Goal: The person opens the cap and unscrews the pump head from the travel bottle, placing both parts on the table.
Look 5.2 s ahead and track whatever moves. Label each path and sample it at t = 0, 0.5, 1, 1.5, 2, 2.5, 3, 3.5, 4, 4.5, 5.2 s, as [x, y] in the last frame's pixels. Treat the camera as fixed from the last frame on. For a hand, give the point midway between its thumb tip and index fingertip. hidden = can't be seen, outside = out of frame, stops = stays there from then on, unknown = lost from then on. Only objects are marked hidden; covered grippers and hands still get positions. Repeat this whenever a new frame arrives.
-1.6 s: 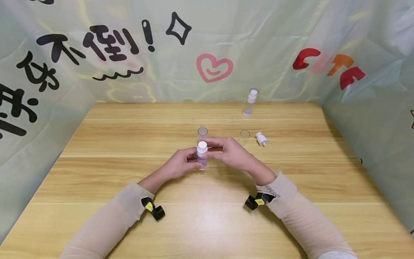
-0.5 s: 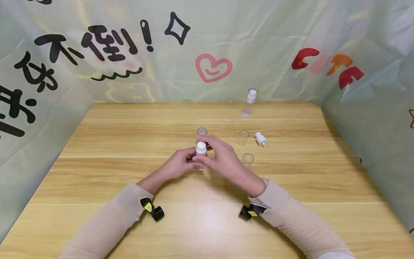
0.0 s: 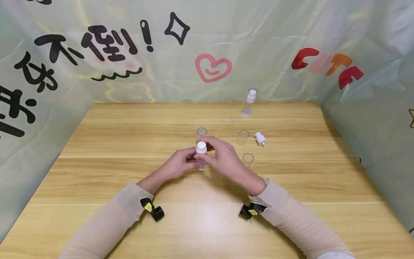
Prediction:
white pump head: [201, 148] [201, 148] [202, 147] [203, 145] [204, 143] [209, 139] [217, 137] [228, 137] [240, 138] [251, 141] [263, 147]
right hand: [200, 149] [201, 151] [202, 151] [203, 149] [205, 146] [210, 142] [218, 141] [229, 140] [242, 140] [253, 141] [266, 147]

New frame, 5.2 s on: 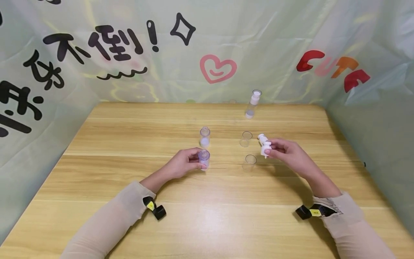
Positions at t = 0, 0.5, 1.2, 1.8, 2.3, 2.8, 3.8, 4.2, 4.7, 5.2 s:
white pump head: [266, 149] [270, 155] [272, 160] [272, 162] stops
right hand: [269, 148] [273, 155] [274, 160] [275, 161] [275, 160] [276, 159] [279, 147] [276, 132] [269, 113] [265, 101]

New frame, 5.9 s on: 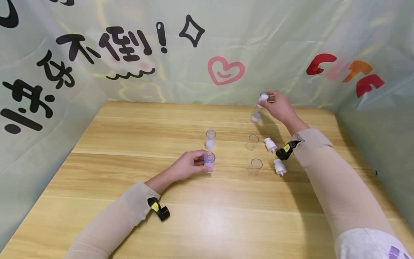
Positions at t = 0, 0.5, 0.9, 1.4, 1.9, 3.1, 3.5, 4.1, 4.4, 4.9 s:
clear bottle body: [210, 162] [210, 162] [210, 162] [211, 163] [211, 164] [212, 173] stops
clear capped travel bottle with white pump: [260, 108] [259, 109] [258, 110] [254, 114] [250, 118] [241, 132] [238, 141] [236, 151] [236, 157] [237, 167]
right hand: [267, 96] [264, 101] [262, 103] [258, 107] [253, 112] [244, 126] [240, 137] [238, 147] [237, 153] [239, 165]

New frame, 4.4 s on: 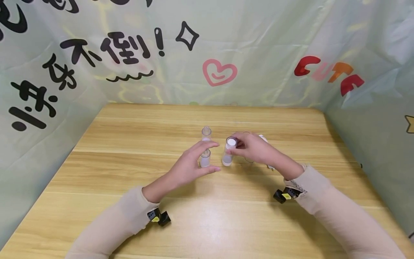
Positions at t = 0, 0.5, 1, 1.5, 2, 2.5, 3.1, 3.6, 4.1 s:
clear capped travel bottle with white pump: [229, 152] [230, 160] [230, 169] [231, 172] [229, 173] [224, 173] [215, 173] [206, 173] [202, 174]
left hand: [224, 157] [226, 165] [228, 171] [233, 175] [233, 176] [231, 180] [223, 179] [214, 181] [210, 182]
right hand: [231, 148] [232, 158] [233, 168] [232, 171] [232, 170] [225, 171] [215, 168] [206, 168] [199, 170]

